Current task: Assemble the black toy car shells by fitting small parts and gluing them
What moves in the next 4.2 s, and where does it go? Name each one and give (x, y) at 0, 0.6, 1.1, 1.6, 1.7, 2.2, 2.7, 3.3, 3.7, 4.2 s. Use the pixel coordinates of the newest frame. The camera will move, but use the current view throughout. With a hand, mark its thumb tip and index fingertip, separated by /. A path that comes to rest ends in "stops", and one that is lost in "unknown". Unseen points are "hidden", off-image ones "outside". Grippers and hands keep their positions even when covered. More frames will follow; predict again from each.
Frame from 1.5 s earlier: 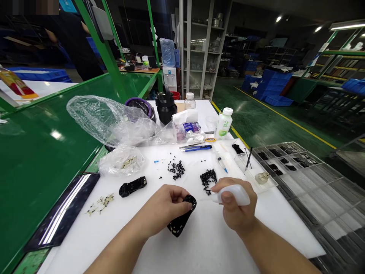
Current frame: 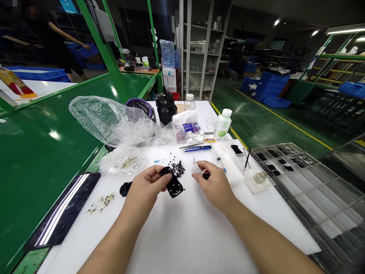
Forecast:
black toy car shell: (172, 182) (192, 184) (202, 180) (198, 183) (197, 185) (195, 186) (193, 184) (192, 183) (191, 183) (188, 192)
left hand: (175, 174)/(170, 177) (188, 185)/(184, 180) (181, 189)/(184, 194) (178, 174)/(178, 173) (177, 173)/(177, 174) (179, 174)/(182, 179) (180, 172)/(184, 173) (182, 170)/(184, 172) (182, 171)/(180, 170) (185, 175)/(177, 174)
right hand: (195, 174)/(193, 165) (197, 187)/(195, 183) (204, 182)/(202, 180) (199, 186)/(198, 186) (198, 187)/(197, 187) (197, 187)/(194, 186) (194, 185)/(193, 186) (193, 185)/(194, 187) (192, 185)/(191, 186) (268, 170)/(267, 164)

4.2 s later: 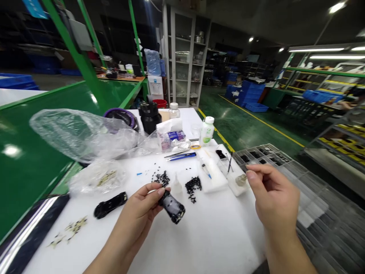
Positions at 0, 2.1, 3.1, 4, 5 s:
black toy car shell: (171, 205) (174, 216) (173, 208) (194, 193) (191, 196)
thin metal pick tool: (242, 167) (266, 178) hidden hidden hidden
left hand: (166, 188)/(160, 187) (172, 196)/(167, 196) (168, 193)/(163, 193) (155, 194)/(158, 190) (165, 193)/(163, 191)
right hand: (243, 175)/(242, 170) (275, 176)/(277, 171) (174, 208)/(173, 201) (194, 191)/(192, 186) (191, 196)/(188, 190)

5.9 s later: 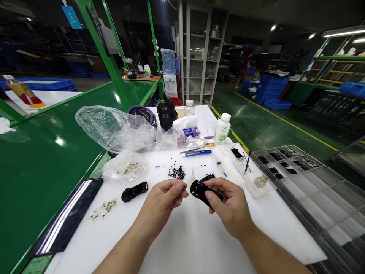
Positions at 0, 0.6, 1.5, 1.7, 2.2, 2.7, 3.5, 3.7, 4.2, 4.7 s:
left hand: (184, 182)/(187, 188) (183, 182)/(181, 191) (185, 183)/(188, 190) (186, 183)/(188, 189) (187, 188)/(183, 181) (191, 194)/(189, 190) (190, 191)/(189, 192) (189, 190)/(188, 190) stops

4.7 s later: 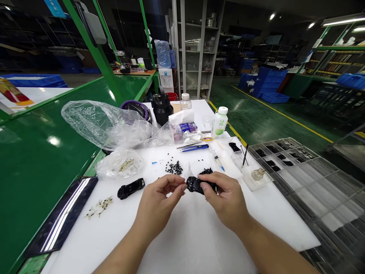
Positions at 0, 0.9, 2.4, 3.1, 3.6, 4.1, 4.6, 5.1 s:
black toy car shell: (201, 186) (199, 191) (194, 181) (194, 182) (195, 184) (193, 186) (195, 194) (198, 191)
thin metal pick tool: hidden hidden (218, 194) (197, 201) (191, 209) (288, 170) hidden hidden
left hand: (186, 185)/(183, 184) (186, 190)/(184, 186) (184, 187)/(181, 183) (184, 188)/(183, 184) (185, 189)/(183, 185) (184, 187)/(183, 184) (184, 192)/(186, 185) (187, 185)/(179, 169)
right hand: (203, 185)/(197, 180) (202, 190)/(192, 184) (233, 197)/(233, 192) (203, 205)/(195, 200) (197, 214)/(182, 211) (287, 173)/(286, 173) (266, 168)/(274, 160) (203, 203)/(199, 184)

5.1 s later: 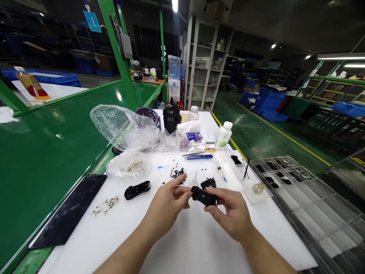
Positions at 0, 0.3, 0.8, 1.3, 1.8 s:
left hand: (195, 190)/(186, 175) (193, 189)/(184, 173) (191, 189)/(188, 177) (191, 188)/(189, 182) (186, 197)/(190, 177)
right hand: (208, 209)/(206, 190) (207, 208)/(204, 190) (208, 199)/(205, 185) (209, 197)/(207, 184) (208, 199)/(204, 185)

